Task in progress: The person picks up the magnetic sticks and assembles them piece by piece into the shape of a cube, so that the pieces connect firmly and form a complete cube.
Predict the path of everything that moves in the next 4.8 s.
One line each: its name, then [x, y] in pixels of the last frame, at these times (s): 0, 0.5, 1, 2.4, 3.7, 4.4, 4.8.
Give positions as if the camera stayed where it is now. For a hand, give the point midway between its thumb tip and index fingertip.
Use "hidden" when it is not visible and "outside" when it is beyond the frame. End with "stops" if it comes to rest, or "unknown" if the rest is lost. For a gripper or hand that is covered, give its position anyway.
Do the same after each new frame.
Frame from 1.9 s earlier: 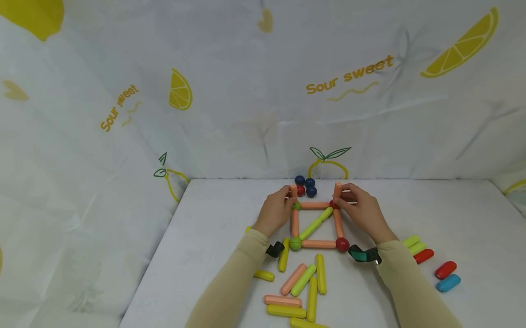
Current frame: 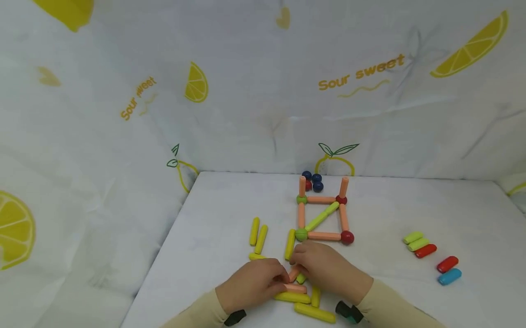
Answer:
magnetic stick cube frame: [323, 217] [323, 217] [323, 217] [323, 217] [324, 218] [323, 217] [307, 215]
pink magnetic stick: [290, 288] [285, 287] [297, 243] [304, 223] [301, 223] [299, 223] [283, 222]
pink magnetic stick: [295, 272] [297, 271] [328, 230] [351, 226] [351, 227] [350, 227] [330, 224]
left hand: [295, 288] [292, 292] [305, 249] [314, 228] [311, 230] [301, 238] [282, 238]
right hand: [302, 271] [304, 271] [331, 233] [352, 228] [354, 237] [351, 234] [335, 233]

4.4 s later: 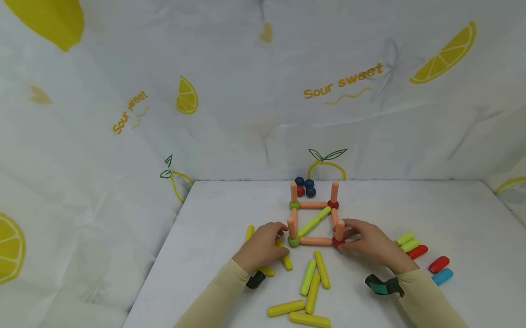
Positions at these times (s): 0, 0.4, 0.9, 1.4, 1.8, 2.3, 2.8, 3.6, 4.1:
magnetic stick cube frame: [315, 221] [298, 220] [284, 221] stops
pink magnetic stick: [292, 229] [276, 227] [262, 227] [282, 227] stops
pink magnetic stick: [340, 231] [321, 228] [306, 227] stops
long yellow magnetic stick: [250, 233] [250, 233] [250, 233] [241, 238] [241, 233] [246, 211] [275, 212] [289, 208] [297, 208]
blue magnetic ball: [311, 192] [311, 192] [311, 192] [311, 192] [315, 193] [321, 201] [303, 211] [319, 209] [327, 209]
left hand: [294, 243] [275, 244] [252, 233] [252, 237] [252, 237] [262, 213] [292, 215] [268, 192] [268, 215]
right hand: [343, 237] [327, 237] [314, 236] [320, 195] [318, 197] [325, 202] [310, 214] [318, 213] [325, 212]

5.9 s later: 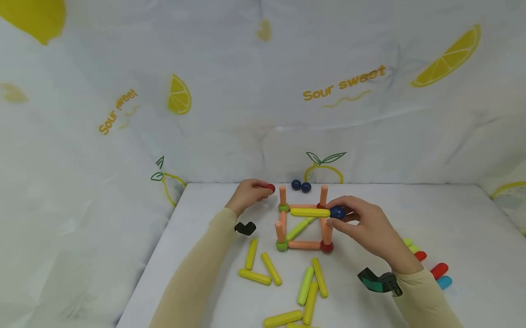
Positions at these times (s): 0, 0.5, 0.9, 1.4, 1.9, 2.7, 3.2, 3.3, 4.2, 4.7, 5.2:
long yellow magnetic stick: [251, 253] [251, 253] [251, 253] [251, 253] [251, 253] [251, 253] [251, 253] [251, 253] [251, 253] [254, 248] [269, 256]
red magnetic ball: [270, 189] [270, 214] [276, 216] stops
short lime-green magnetic stick: [408, 242] [408, 242] [408, 242] [408, 242] [408, 242] [408, 242] [408, 242] [408, 242] [408, 242] [402, 244] [392, 245]
left hand: [278, 191] [280, 212] [287, 217] [288, 218] [286, 218] [286, 217] [288, 219] [288, 219] [256, 252] [257, 257] [273, 264]
right hand: [334, 216] [330, 219] [329, 218] [333, 221] [331, 221] [331, 221] [331, 220] [330, 221] [407, 237] [407, 242] [395, 247]

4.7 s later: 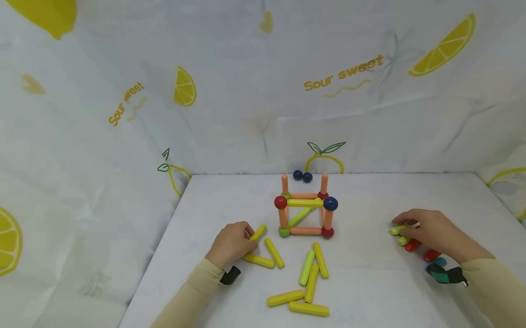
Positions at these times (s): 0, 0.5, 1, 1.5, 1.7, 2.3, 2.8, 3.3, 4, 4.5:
long yellow magnetic stick: [257, 235] [272, 242] [301, 244] [301, 242] [301, 239] [308, 227] [307, 225] hidden hidden hidden
short lime-green magnetic stick: [399, 230] [390, 231] [346, 240] [330, 240] [329, 238] [325, 228] [320, 226] [319, 218] [317, 216] [314, 213]
left hand: [260, 243] [275, 249] [303, 247] [303, 246] [304, 243] [311, 231] [313, 230] [321, 225] [319, 222] [316, 220]
right hand: [405, 229] [394, 234] [348, 244] [331, 244] [331, 242] [330, 233] [328, 230] [334, 212] [331, 207] [329, 208]

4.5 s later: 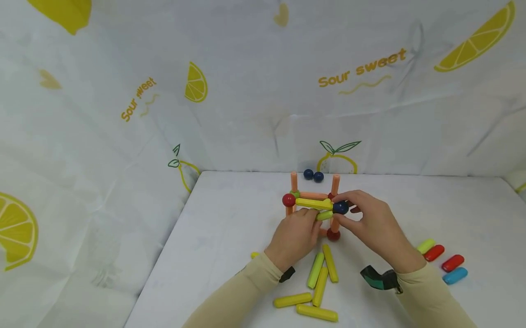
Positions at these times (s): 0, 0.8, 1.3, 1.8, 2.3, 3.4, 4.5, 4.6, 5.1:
magnetic stick cube frame: [314, 208] [313, 212] [317, 213] [312, 213] [296, 213] [293, 209] stops
pink magnetic stick: [289, 212] [289, 212] [291, 215] [287, 193] hidden hidden hidden hidden hidden
pink magnetic stick: [335, 223] [335, 223] [336, 230] [302, 230] [277, 226] stops
long yellow magnetic stick: [314, 204] [314, 204] [316, 207] [296, 195] [278, 194] [276, 190] stops
long yellow magnetic stick: hidden [304, 222] [307, 223] [292, 207] hidden hidden hidden hidden hidden
long yellow magnetic stick: [283, 256] [283, 256] [283, 256] [283, 256] [283, 256] [283, 257] [313, 232] [316, 221] [316, 212]
blue magnetic ball: [341, 207] [339, 209] [342, 216] [305, 216] [278, 214] [273, 213] stops
red magnetic ball: [288, 200] [288, 200] [291, 198] [290, 178] [282, 175] stops
blue magnetic ball: [318, 177] [318, 177] [318, 177] [318, 177] [318, 177] [318, 177] [343, 202] [341, 207] [336, 212]
left hand: [327, 222] [292, 230] [291, 223] [289, 202] [279, 203] [282, 255] [316, 235] [317, 225] [319, 214]
right hand: [342, 211] [351, 192] [350, 204] [351, 225] [333, 234] [330, 175] [347, 203] [345, 207] [339, 213]

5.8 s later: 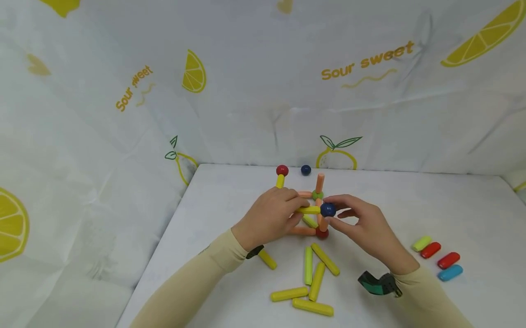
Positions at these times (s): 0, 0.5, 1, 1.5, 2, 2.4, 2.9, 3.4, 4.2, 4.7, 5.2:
long yellow magnetic stick: [267, 259] [267, 259] [267, 259] [267, 259] [267, 259] [267, 260] [291, 259] [297, 252] [296, 247] [298, 232] [297, 228]
short lime-green magnetic stick: [422, 243] [422, 243] [422, 243] [422, 243] [422, 243] [422, 243] [420, 244] [354, 245] [322, 245] [314, 232] [312, 226]
left hand: [311, 210] [307, 212] [305, 212] [306, 209] [274, 245] [276, 263] [303, 262] [311, 255] [309, 248] [306, 233] [310, 230]
right hand: [331, 211] [329, 211] [326, 211] [326, 212] [347, 209] [423, 235] [428, 246] [362, 251] [331, 250] [328, 235] [330, 231]

